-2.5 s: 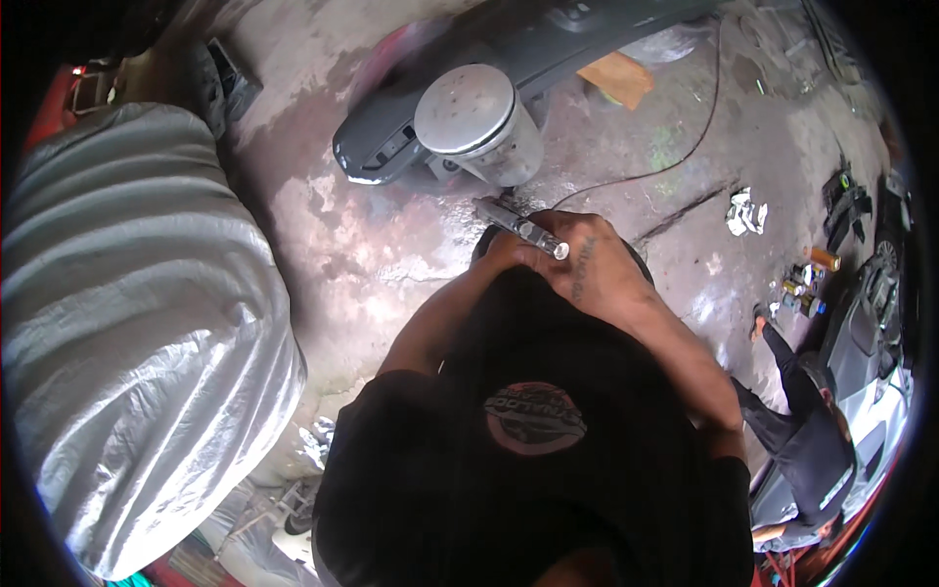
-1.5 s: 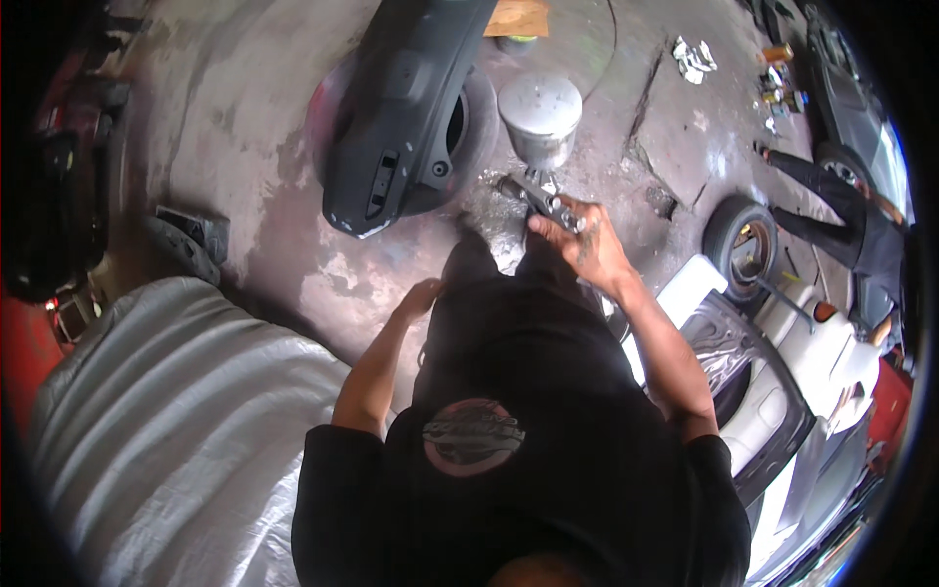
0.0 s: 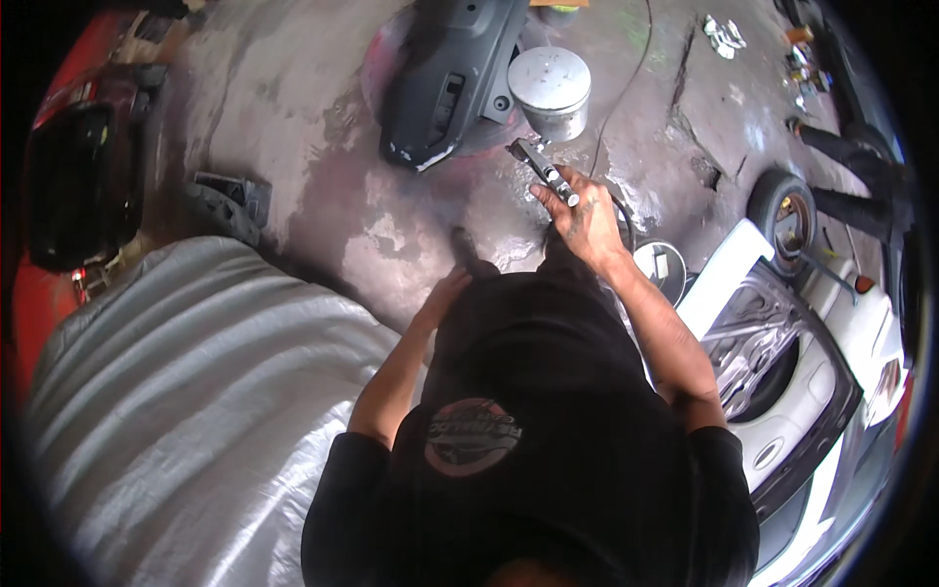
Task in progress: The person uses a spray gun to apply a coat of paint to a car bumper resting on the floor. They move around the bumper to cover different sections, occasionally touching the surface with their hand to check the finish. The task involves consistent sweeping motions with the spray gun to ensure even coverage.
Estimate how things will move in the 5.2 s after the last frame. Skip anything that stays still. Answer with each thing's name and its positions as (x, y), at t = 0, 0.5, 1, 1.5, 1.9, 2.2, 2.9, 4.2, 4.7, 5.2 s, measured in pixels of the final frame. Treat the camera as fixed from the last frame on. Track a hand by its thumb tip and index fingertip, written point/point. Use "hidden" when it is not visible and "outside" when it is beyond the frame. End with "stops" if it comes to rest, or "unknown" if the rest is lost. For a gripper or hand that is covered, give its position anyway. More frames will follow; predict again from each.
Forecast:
metal spray gun with paint cup: (552, 120) (504, 134) (503, 129) (508, 125) (538, 173) (546, 189) (515, 182) (509, 182) (499, 183) (494, 191)
left hand: (467, 278)/(466, 269) (424, 269)/(422, 273) (443, 130)/(454, 95) (453, 147)/(448, 111) (434, 235)/(432, 236) (433, 272)/(430, 255) (428, 179)/(413, 147) (467, 128)/(454, 79) (450, 160)/(443, 124) (471, 111)/(458, 76)
right hand: (538, 188)/(553, 173) (474, 201)/(496, 185) (474, 183)/(490, 168) (486, 177)/(501, 163) (513, 221)/(526, 204) (514, 239)/(529, 225) (479, 222)/(495, 208) (469, 222)/(484, 209) (464, 226)/(481, 214) (468, 231)/(482, 217)

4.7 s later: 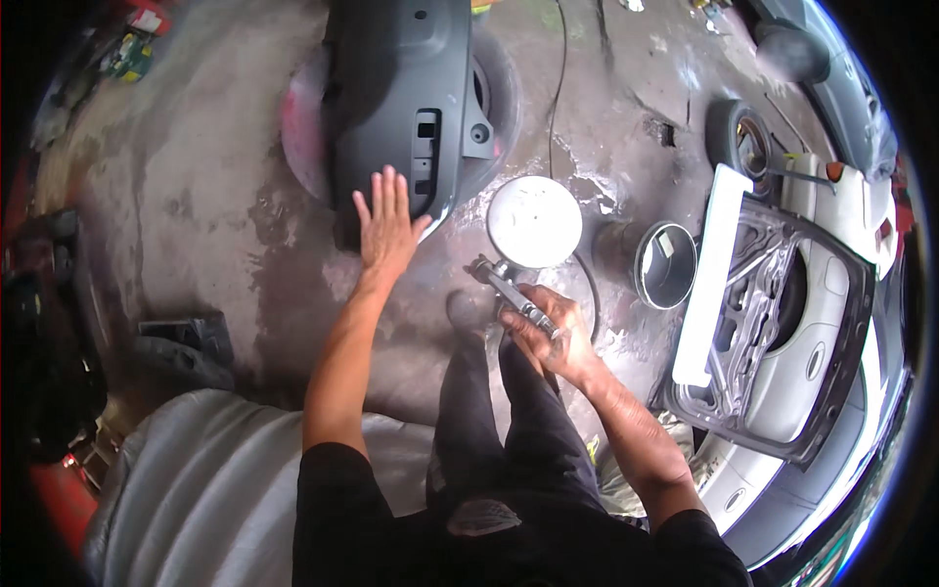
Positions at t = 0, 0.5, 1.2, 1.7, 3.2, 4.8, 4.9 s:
metal spray gun with paint cup: (530, 247) (522, 257) (534, 247) (547, 242) (596, 250) (530, 325) (523, 343)
left hand: (432, 229)/(408, 186) (439, 158)/(411, 117) (399, 137)/(371, 108) (449, 434)/(440, 420) (412, 127)/(389, 83) (487, 452)/(471, 438) (471, 450)/(453, 436)
right hand: (509, 319)/(518, 293) (511, 322)/(518, 295) (518, 317)/(525, 286) (514, 312)/(525, 282) (552, 318)/(563, 292) (542, 395)/(547, 366) (535, 409)/(539, 379)

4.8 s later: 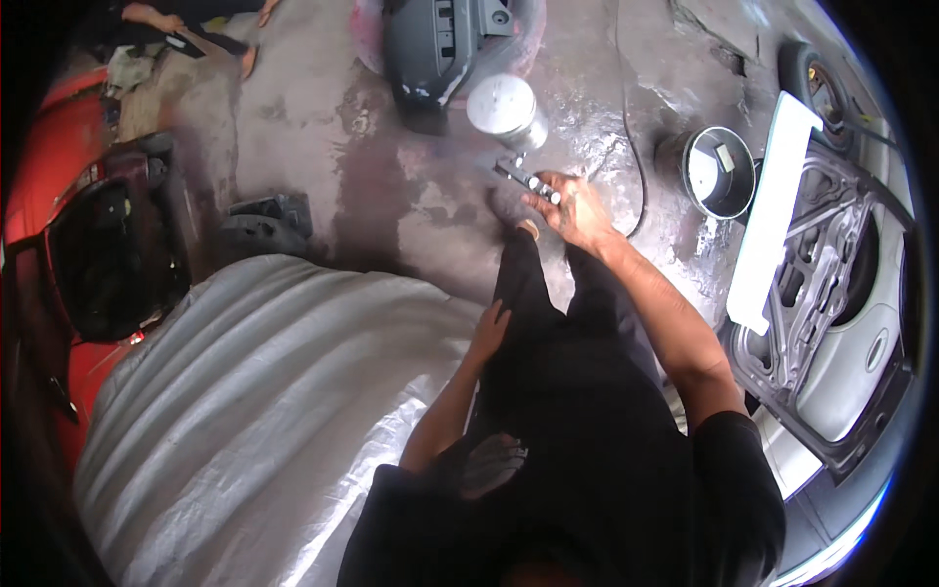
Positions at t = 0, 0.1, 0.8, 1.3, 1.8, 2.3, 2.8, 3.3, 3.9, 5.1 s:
metal spray gun with paint cup: (514, 132) (504, 143) (426, 155) (395, 117) (435, 146) (454, 168) (495, 157) (483, 149) (485, 153) (504, 172)
left hand: (508, 312)/(499, 300) (491, 304)/(480, 292) (368, 243)/(371, 237) (364, 248)/(370, 241) (350, 248)/(353, 239) (350, 250)/(355, 241) (350, 251)/(353, 240) (376, 228)/(368, 234) (461, 71)/(432, 61) (426, 108)/(447, 83)
right hand: (526, 199)/(539, 181) (516, 209)/(528, 188) (410, 216)/(429, 204) (374, 178)/(395, 170) (404, 204)/(427, 196) (427, 218)/(449, 210) (453, 206)/(469, 199) (451, 209)/(472, 196) (435, 184)/(456, 178) (453, 198)/(467, 194)

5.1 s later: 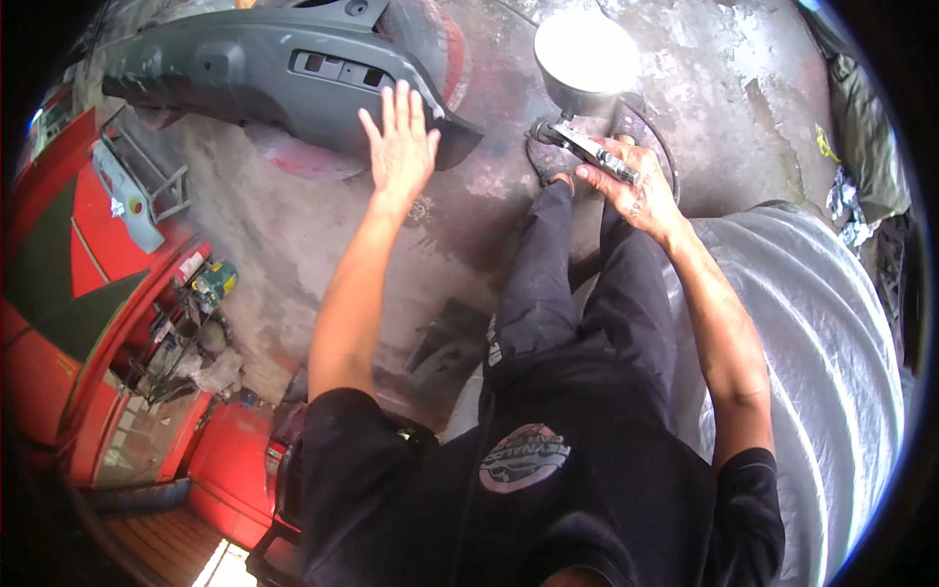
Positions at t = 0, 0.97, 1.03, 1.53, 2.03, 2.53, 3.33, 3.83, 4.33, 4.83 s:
metal spray gun with paint cup: (584, 91) (751, 61) (784, 71) hidden hidden hidden (819, 38) (809, 46) (807, 83) (757, 58)
left hand: (436, 136)/(418, 97) (749, 316)/(785, 235) (738, 322)/(782, 248) (610, 253)/(601, 237) (582, 172)/(633, 159) unknown
right hand: (580, 175)/(584, 154) (687, 194)/(689, 145) (733, 181)/(721, 146) (858, 180)/(840, 140) (855, 134)/(847, 135) (822, 128)/(809, 112) (806, 156)/(802, 139) (788, 154)/(782, 123) (808, 195)/(802, 156) (793, 178)/(782, 134)

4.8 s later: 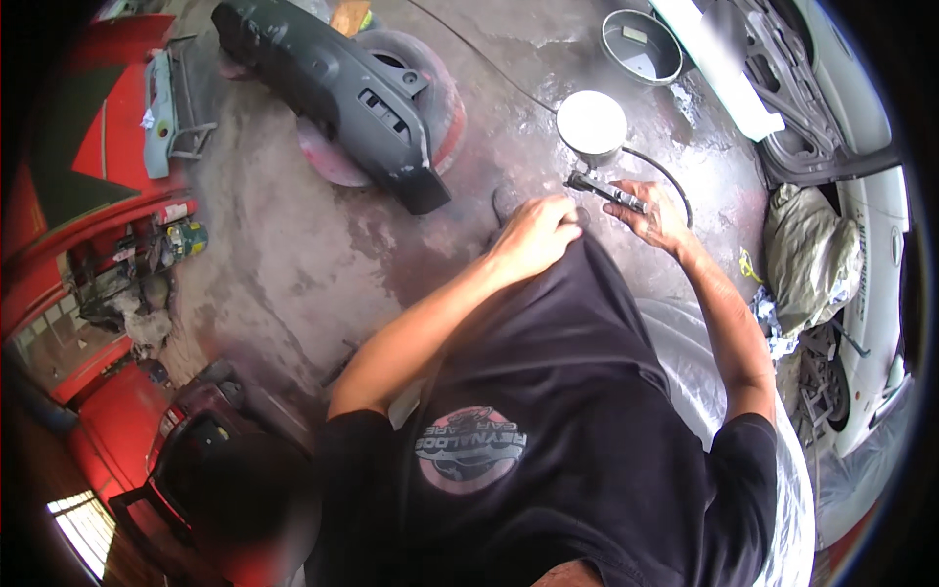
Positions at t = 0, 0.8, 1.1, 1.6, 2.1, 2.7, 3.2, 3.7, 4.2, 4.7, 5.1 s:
metal spray gun with paint cup: (594, 147) (471, 65) (432, 10) outside (367, 11) (298, 119) (369, 6) (332, 100) (409, 161) (402, 114) (437, 160)
left hand: (578, 239)/(568, 234) (473, 276)/(478, 277) (514, 269)/(513, 268) (574, 250)/(571, 248) (548, 132)/(534, 109) (506, 151)/(492, 142) (513, 236)/(511, 229) (502, 253)/(502, 250) (540, 286)/(538, 279) (589, 272)/(583, 267) (598, 282)/(602, 278)
right hand: (607, 210)/(611, 191) (509, 113)/(511, 97) (473, 51)/(477, 44) (433, 34)/(442, 27) (389, 75)/(403, 63) (334, 161)/(347, 137) (383, 76)/(403, 66) (371, 150)/(381, 124) (460, 187)/(452, 173) (455, 154)/(450, 137) (491, 182)/(492, 163)

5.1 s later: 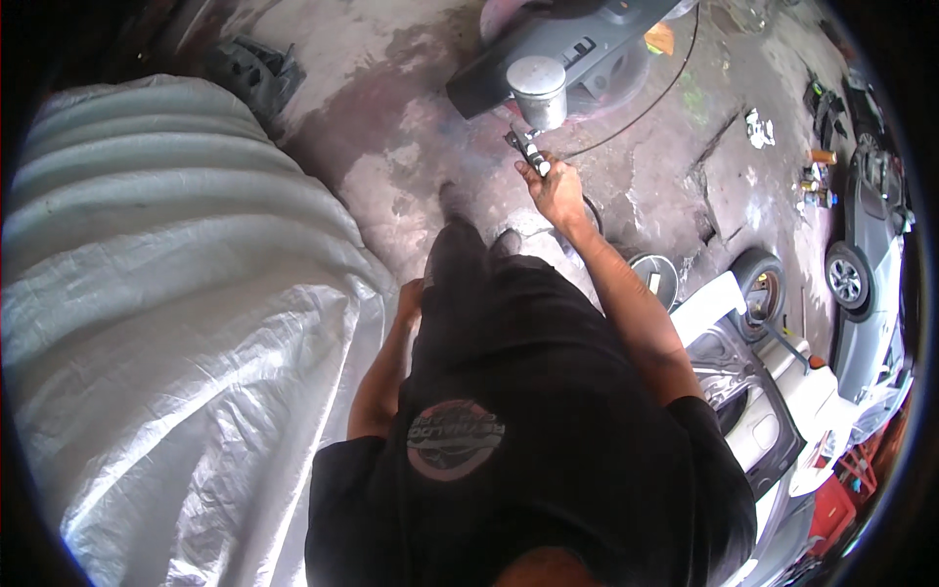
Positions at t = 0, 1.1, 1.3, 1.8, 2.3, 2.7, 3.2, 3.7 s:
metal spray gun with paint cup: (538, 110) (601, 173) (595, 182) (537, 164) (582, 173) (645, 174) (653, 155) (649, 140)
left hand: (427, 281)/(431, 284) (374, 250)/(378, 247) (364, 246)/(365, 240) (372, 256)/(374, 251) (389, 266)/(388, 263) (408, 279)/(406, 274) (418, 285)/(415, 280) (424, 284)/(420, 279)
right hand: (523, 162)/(539, 160) (538, 187)/(553, 194) (531, 191)/(546, 200) (496, 197)/(508, 199) (553, 205)/(559, 204) (596, 192)/(601, 195) (621, 190)/(624, 190) (619, 181)/(621, 175)

